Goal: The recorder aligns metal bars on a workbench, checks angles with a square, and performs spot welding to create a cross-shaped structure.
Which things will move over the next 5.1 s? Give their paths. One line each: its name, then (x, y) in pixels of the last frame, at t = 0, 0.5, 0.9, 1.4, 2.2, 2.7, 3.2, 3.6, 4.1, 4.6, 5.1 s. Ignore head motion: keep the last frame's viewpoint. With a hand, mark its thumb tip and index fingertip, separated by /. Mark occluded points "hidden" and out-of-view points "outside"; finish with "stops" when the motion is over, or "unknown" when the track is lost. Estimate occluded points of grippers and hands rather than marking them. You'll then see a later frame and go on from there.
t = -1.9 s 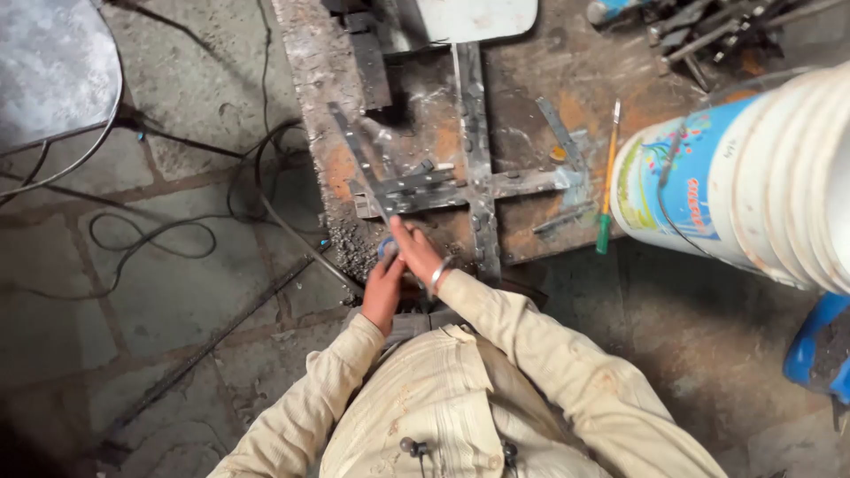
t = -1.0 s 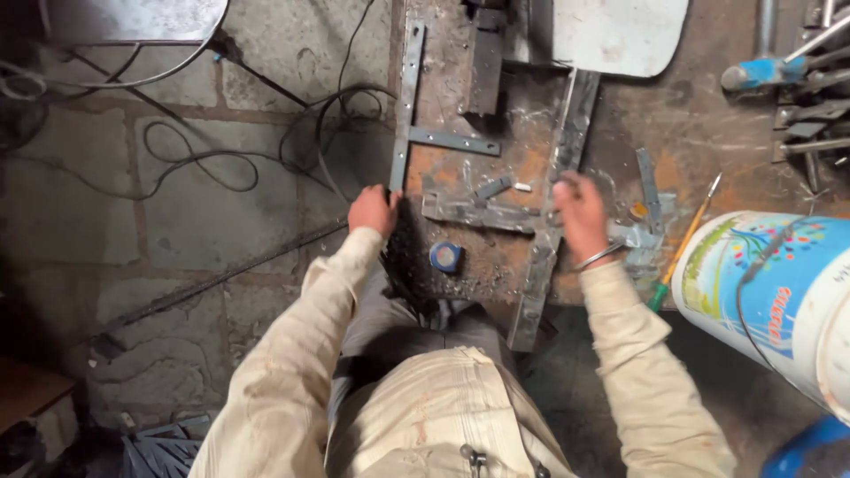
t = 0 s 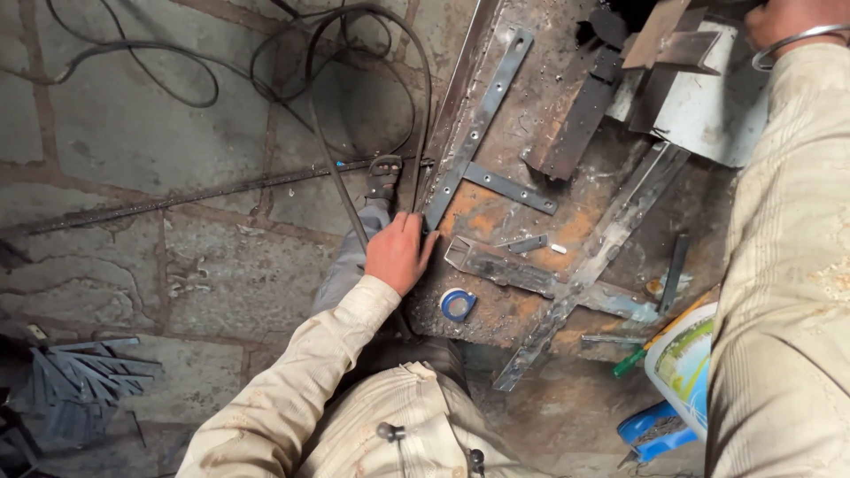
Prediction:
T-shaped flat metal bar with holes: (465, 165) (465, 166) (461, 163) (458, 161) (466, 167) (466, 168) (473, 164) (455, 168) (474, 260) (523, 396) (520, 422)
L-shaped steel try square: hidden (745, 82) (672, 295) (507, 303) (582, 399) (606, 403) (653, 317) (686, 131) (683, 169) (651, 240) (651, 240)
left hand: (435, 233)/(417, 223) (435, 230)/(416, 220) (431, 216)/(408, 209) (439, 211)/(411, 207) (441, 217)/(414, 216) (444, 215)/(416, 218) (452, 233)/(413, 215) (427, 249)/(423, 249) (419, 339)/(429, 368) (451, 434)/(454, 466) (455, 458)/(450, 463)

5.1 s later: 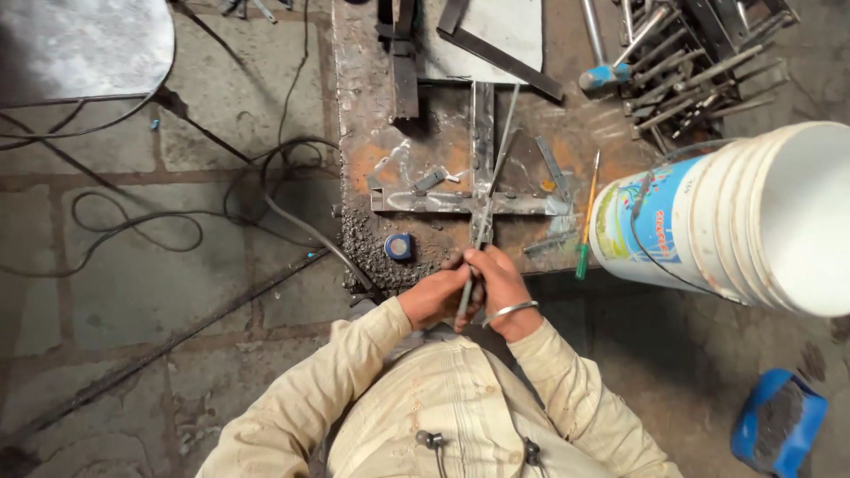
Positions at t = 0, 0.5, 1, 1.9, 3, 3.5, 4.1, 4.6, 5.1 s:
T-shaped flat metal bar with holes: (489, 199) (513, 237) (492, 199) (490, 196) (495, 197) stops
left hand: (463, 271)/(469, 296) (431, 240)/(422, 208) (430, 201)/(425, 185) (427, 196)/(428, 176) (431, 195)/(429, 179) (437, 194)/(444, 179) (429, 195)/(444, 179) stops
right hand: (477, 250)/(468, 259) (505, 285)/(514, 289) (493, 239)/(503, 237) (492, 253)/(505, 250) (494, 269)/(505, 269) (495, 258)/(510, 252) (494, 255)/(507, 247) (497, 269)/(510, 263) (496, 264)/(509, 262)

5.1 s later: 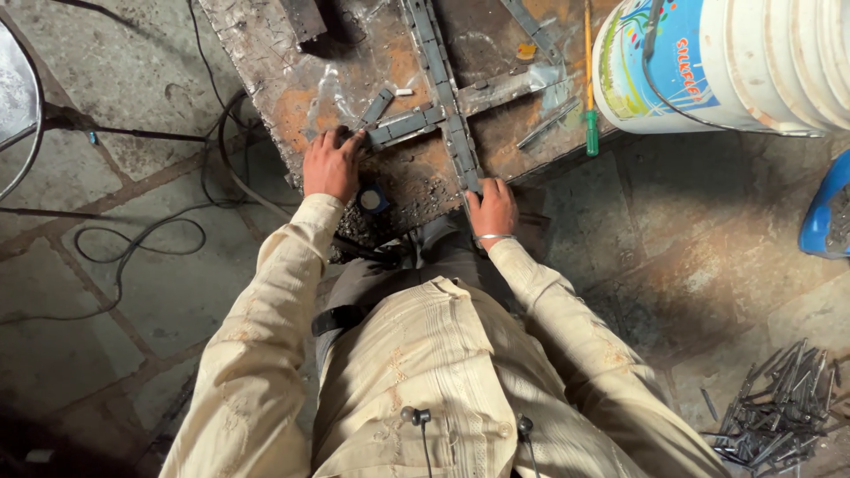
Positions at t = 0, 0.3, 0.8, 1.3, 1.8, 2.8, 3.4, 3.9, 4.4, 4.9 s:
T-shaped flat metal bar with holes: (445, 113) (442, 85) stops
short flat metal bar with holes: (529, 25) (529, 25) outside (509, 17) (499, 32) (500, 31) (482, 59) stops
left hand: (357, 152)/(362, 131) (370, 163)/(359, 133) (409, 219)/(393, 203) (422, 196)/(403, 184) (430, 200)/(412, 190) (436, 190)/(419, 178) (350, 160)/(336, 142) (254, 151)/(244, 132) (237, 151)/(234, 125) (226, 105)/(234, 83)
right hand: (469, 192)/(482, 184) (491, 143)/(505, 134) (513, 9)/outside (512, 46)/(509, 24) (501, 60)/(493, 41) (498, 60)/(492, 41) (580, 170)/(594, 150) (518, 282)/(536, 272) (389, 266)/(406, 257) (328, 243)/(346, 237)

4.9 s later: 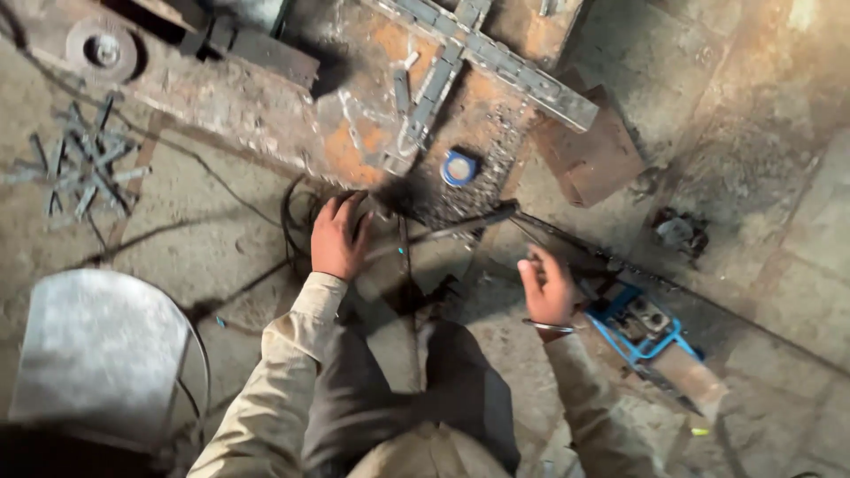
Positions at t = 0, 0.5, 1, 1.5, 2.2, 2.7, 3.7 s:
left hand: (369, 215)/(360, 191) (352, 132)/(334, 88) (368, 86)/(356, 33) (370, 90)/(353, 38) (362, 63)/(349, 30) (360, 65)/(347, 36) (354, 62)/(346, 37)
right hand: (521, 263)/(530, 246) (496, 196)/(510, 182) (514, 141)/(514, 130) (532, 121)/(531, 114) (523, 95)/(525, 90) (540, 97)/(539, 91) (546, 99)/(543, 93)

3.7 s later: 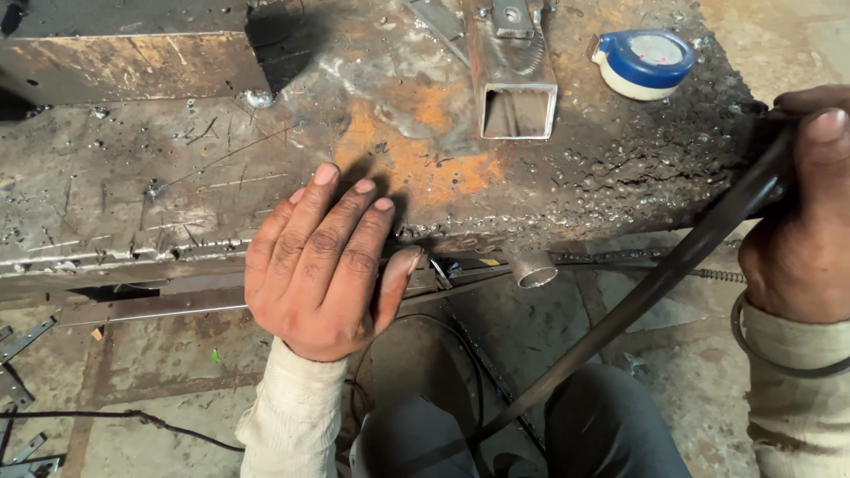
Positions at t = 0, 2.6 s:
left hand: (412, 239)/(383, 200) (320, 114)/(223, 49)

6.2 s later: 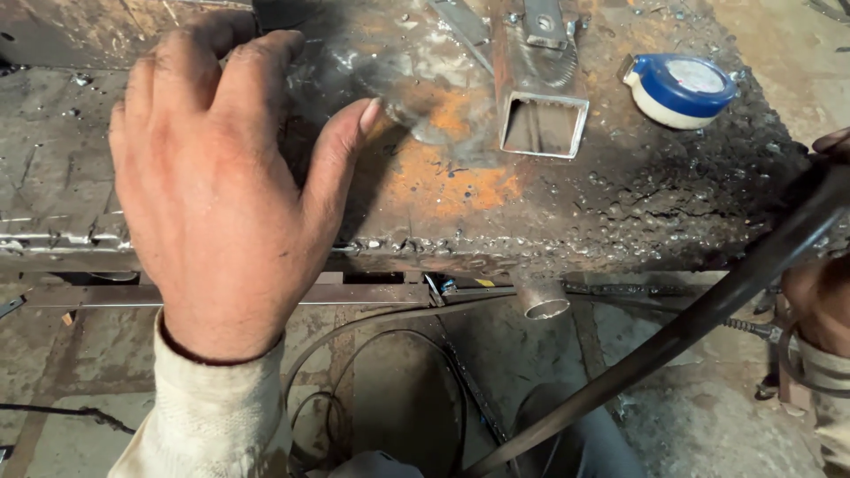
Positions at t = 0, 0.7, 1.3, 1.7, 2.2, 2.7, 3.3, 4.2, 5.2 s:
short flat metal bar with holes: hidden hidden hidden hidden (544, 81) (544, 81) (544, 81) (544, 81) (616, 88)
left hand: (343, 143)/(277, 63) (337, 143)/(259, 62) (351, 151)/(279, 70) (368, 180)/(281, 107) (290, 434)/(235, 330) outside unknown
right hand: (841, 178)/(816, 167) (844, 189)/(799, 185) (825, 202)/(809, 198) outside outside outside outside outside outside

